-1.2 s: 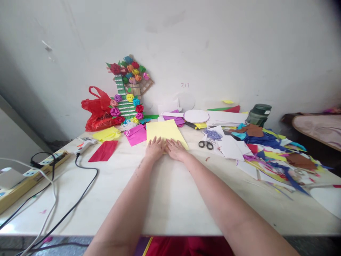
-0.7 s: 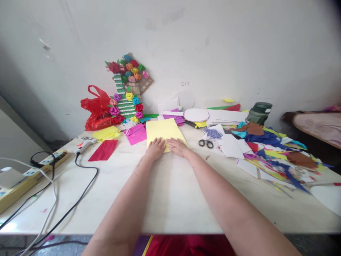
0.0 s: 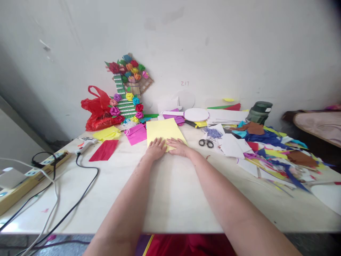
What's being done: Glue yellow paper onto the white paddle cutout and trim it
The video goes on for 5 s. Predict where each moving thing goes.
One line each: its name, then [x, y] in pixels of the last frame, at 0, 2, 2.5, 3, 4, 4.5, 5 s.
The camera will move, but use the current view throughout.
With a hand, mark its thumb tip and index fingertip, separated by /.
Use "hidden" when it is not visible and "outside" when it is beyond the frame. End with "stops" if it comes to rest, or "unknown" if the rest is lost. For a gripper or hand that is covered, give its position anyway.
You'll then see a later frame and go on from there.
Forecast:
white hot glue gun: [84, 144] hidden hidden [93, 140] [116, 126] [136, 125] [149, 127]
red crepe paper piece: [104, 150] [104, 150] [107, 149] [98, 159] [80, 173] [101, 157] [101, 157]
right hand: [169, 152]/[166, 143] [91, 162]/[86, 162] [94, 156]/[88, 156] [94, 147]/[92, 145] [118, 130]/[118, 129] [138, 130]/[135, 132] [153, 125]/[148, 137]

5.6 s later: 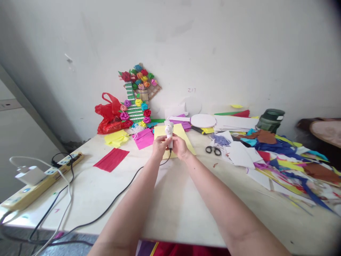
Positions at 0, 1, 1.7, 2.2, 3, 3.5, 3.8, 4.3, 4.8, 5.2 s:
white hot glue gun: [169, 132] [183, 138] [186, 138] [182, 137] [182, 138] [183, 136] [183, 136] [182, 135] [180, 139] [180, 139]
left hand: [171, 139]/[170, 137] [173, 159]/[175, 151] [174, 156]/[175, 156] [172, 151]/[171, 153] [175, 158]/[175, 154] [173, 153]/[173, 154] [172, 151]/[171, 152] [172, 149]/[172, 151] [172, 148]/[172, 151] [174, 156]/[173, 150]
right hand: [171, 137]/[168, 134] [177, 142]/[179, 141] [180, 140]/[181, 139] [176, 141]/[177, 139] [177, 146]/[177, 142] [178, 142]/[178, 139] [178, 142]/[178, 139] [179, 144]/[178, 139] [179, 148]/[179, 144] [179, 149]/[179, 144]

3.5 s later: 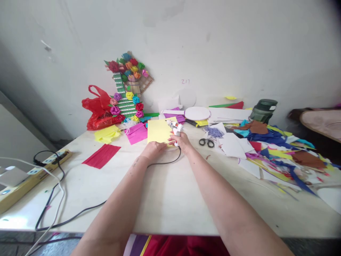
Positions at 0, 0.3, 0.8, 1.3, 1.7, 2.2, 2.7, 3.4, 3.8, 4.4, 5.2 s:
white hot glue gun: [176, 129] [176, 129] [175, 128] [173, 133] [173, 133] [172, 132] [172, 131] [181, 126] [184, 128] [182, 135] [178, 135]
left hand: [165, 147]/[166, 148] [165, 145]/[164, 146] [165, 142]/[165, 145] [165, 142]/[165, 145] [167, 150]/[166, 144] [167, 148]/[165, 144] [165, 143]/[166, 142] [162, 138]/[163, 141] [162, 137]/[161, 141] [162, 136]/[158, 142] [162, 136]/[157, 141]
right hand: [170, 136]/[171, 133] [170, 135]/[171, 132] [172, 137]/[171, 133] [172, 142]/[172, 138] [172, 143]/[172, 138] [172, 141]/[172, 137] [171, 141]/[171, 137] [174, 133]/[174, 130] [182, 135]/[182, 138] [179, 141]/[183, 145] [175, 143]/[182, 142]

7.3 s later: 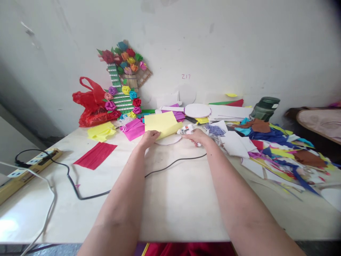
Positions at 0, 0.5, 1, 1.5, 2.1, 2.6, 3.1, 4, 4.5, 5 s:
white hot glue gun: [188, 130] [189, 129] [189, 129] [187, 131] [178, 133] [173, 133] [173, 133] [190, 117] [187, 117] [185, 120]
right hand: [183, 136]/[188, 138] [184, 134]/[189, 136] [183, 134]/[189, 137] [182, 137]/[188, 139] [174, 139]/[178, 140] [167, 140]/[170, 139] [168, 141]/[171, 139] [182, 122]/[183, 123] [177, 120]/[178, 120] [175, 123]/[177, 125]

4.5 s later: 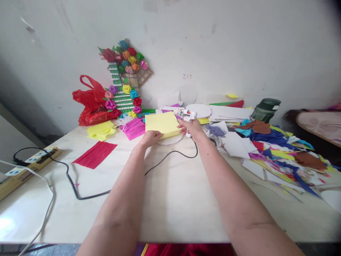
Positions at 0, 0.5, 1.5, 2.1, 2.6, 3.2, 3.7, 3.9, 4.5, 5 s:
white hot glue gun: [188, 117] [186, 120] [187, 121] [187, 120] [186, 121] [185, 122] [182, 123] [187, 122] [192, 118] [191, 119]
left hand: [162, 135]/[159, 140] [164, 137]/[159, 142] [171, 138]/[172, 136] [164, 134]/[163, 129] [164, 135]/[157, 128] [161, 137]/[153, 128] [162, 138]/[152, 127] [159, 139]/[149, 128] [160, 145]/[162, 136] [161, 135]/[160, 137]
right hand: [178, 120]/[179, 120] [176, 123]/[178, 125] [178, 123]/[180, 125] [178, 122]/[180, 124] [180, 118]/[179, 123] [179, 120]/[179, 123] [177, 121]/[176, 124] [182, 120]/[181, 124] [186, 116]/[186, 120] [184, 116]/[184, 121]

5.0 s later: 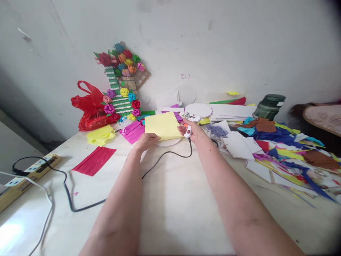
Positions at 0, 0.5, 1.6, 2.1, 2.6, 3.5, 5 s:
yellow paper sheet: [163, 127] [163, 127] [162, 129] [162, 129] [162, 130] [158, 125] [151, 118]
white hot glue gun: [190, 120] [187, 122] [185, 124] [184, 124] [183, 125] [189, 119] [188, 126]
white paddle cutout: [168, 143] hidden hidden hidden hidden hidden [118, 108]
left hand: [160, 139]/[159, 140] [160, 142]/[161, 139] [168, 140]/[170, 137] [160, 137]/[160, 131] [149, 134]/[142, 131] [152, 133]/[151, 130] [159, 131]/[155, 126]
right hand: [183, 118]/[183, 123] [180, 120]/[180, 124] [178, 123]/[179, 126] [177, 122]/[177, 127] [176, 125]/[177, 127] [181, 120]/[183, 123] [178, 130]/[183, 127]

